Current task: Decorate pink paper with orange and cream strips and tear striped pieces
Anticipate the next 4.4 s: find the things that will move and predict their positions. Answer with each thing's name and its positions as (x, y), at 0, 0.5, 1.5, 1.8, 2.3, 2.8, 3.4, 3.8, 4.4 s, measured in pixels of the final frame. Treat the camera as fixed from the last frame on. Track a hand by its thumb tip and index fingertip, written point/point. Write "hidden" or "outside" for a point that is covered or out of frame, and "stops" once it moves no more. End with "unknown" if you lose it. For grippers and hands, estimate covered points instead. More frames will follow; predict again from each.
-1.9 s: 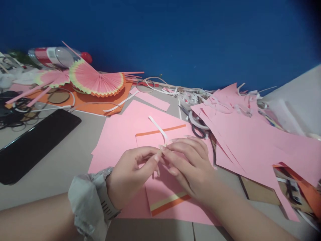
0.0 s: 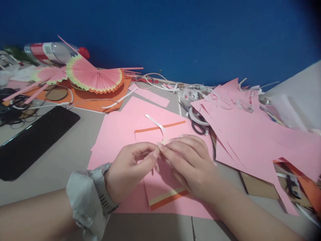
cream paper strip: (164, 143) (164, 145) (164, 144) (164, 145) (164, 145) (164, 145) (162, 147) (162, 150) (163, 153)
white tape backing strip: (157, 124) (158, 125) (157, 125) (157, 125) (157, 125) (158, 125) (159, 125) (154, 125) (145, 127)

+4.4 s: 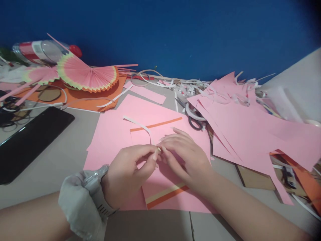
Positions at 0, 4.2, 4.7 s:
cream paper strip: (159, 149) (155, 131) (153, 139)
left hand: (155, 153)/(160, 164) (193, 170)/(191, 167) (163, 158)/(165, 159)
right hand: (167, 152)/(159, 153) (185, 128)/(180, 133) (171, 157)/(165, 154)

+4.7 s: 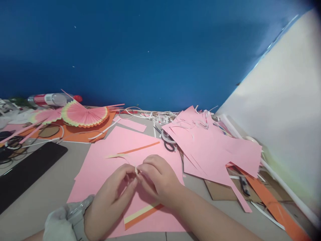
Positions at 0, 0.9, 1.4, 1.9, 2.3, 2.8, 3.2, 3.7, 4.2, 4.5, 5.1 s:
cream paper strip: (129, 162) (140, 174) (139, 182) (129, 206) (127, 218) (143, 214) (122, 209) (117, 185) (121, 182) stops
pink paper with orange and cream stripes: (143, 194) (143, 194) (143, 194) (143, 194) (143, 194) (143, 194) (141, 202) (146, 210) (146, 213) stops
left hand: (137, 178)/(139, 178) (135, 184)/(139, 188) (121, 217)/(130, 187) (117, 228)/outside (116, 220)/(112, 240) (112, 187)/(123, 165) outside/(140, 232) outside/(130, 218) outside/(111, 202) (93, 226)/(93, 183) outside/(113, 198)
right hand: (141, 175)/(137, 174) (145, 163)/(152, 170) (156, 175)/(165, 191) (145, 175)/(133, 187) (129, 187)/(131, 213) (157, 217)/(157, 235) (131, 197)/(136, 203) (114, 185)/(120, 190) (118, 181)/(123, 189) stops

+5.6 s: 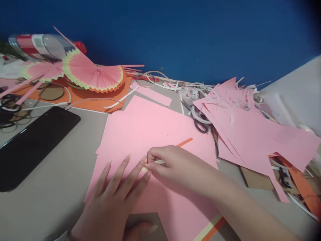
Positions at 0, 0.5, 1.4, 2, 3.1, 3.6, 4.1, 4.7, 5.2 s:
cream paper strip: (156, 163) (158, 163) (160, 164) (160, 164) (149, 167) (149, 167) (148, 167) (161, 161) (157, 162)
left hand: (149, 216)/(151, 173) (148, 222)/(151, 175) (145, 224)/(144, 172) (146, 224)/(143, 172) (153, 218)/(147, 168) (154, 214)/(147, 168) (151, 212)/(148, 167) (151, 210)/(149, 168) (148, 207)/(150, 171)
right hand: (153, 163)/(158, 172) (154, 163)/(157, 172) (155, 164)/(161, 172) (155, 166)/(160, 172) (154, 162)/(165, 173) (148, 163)/(156, 175) (156, 169)/(159, 172) (162, 155)/(169, 164) (162, 156)/(166, 163)

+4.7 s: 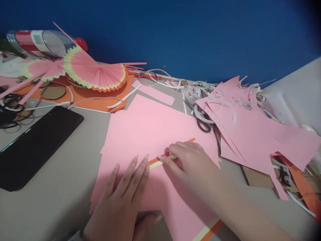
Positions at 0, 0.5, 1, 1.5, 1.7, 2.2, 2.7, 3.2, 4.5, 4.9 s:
cream paper strip: (165, 161) (161, 162) (159, 162) (159, 162) (157, 163) (162, 160) (163, 160) (174, 157) (171, 156) (171, 156)
pink paper with orange and cream stripes: (183, 191) (183, 191) (183, 191) (183, 191) (183, 191) (183, 191) (183, 191) (191, 197) (195, 190) (195, 190)
left hand: (155, 208)/(153, 168) (152, 205)/(154, 171) (154, 207)/(154, 169) (157, 209)/(153, 168) (152, 215)/(152, 172) (159, 209)/(164, 162) (162, 217)/(161, 161) (175, 211)/(168, 159) (175, 205)/(179, 164) unknown
right hand: (166, 155)/(173, 163) (166, 155)/(169, 163) (166, 155)/(170, 162) (166, 155)/(168, 160) (166, 155)/(168, 160) (168, 155)/(169, 161) (174, 152)/(177, 158) (182, 150)/(189, 160) (178, 149)/(181, 156) (179, 149)/(182, 154)

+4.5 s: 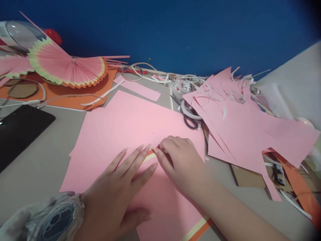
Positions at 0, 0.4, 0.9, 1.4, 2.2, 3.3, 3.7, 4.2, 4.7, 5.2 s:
right hand: (158, 148)/(163, 156) (159, 148)/(163, 154) (157, 148)/(162, 154) (158, 148)/(163, 155) (165, 147)/(169, 150) (164, 151)/(167, 156) (163, 152)/(167, 157) (162, 152)/(165, 156) stops

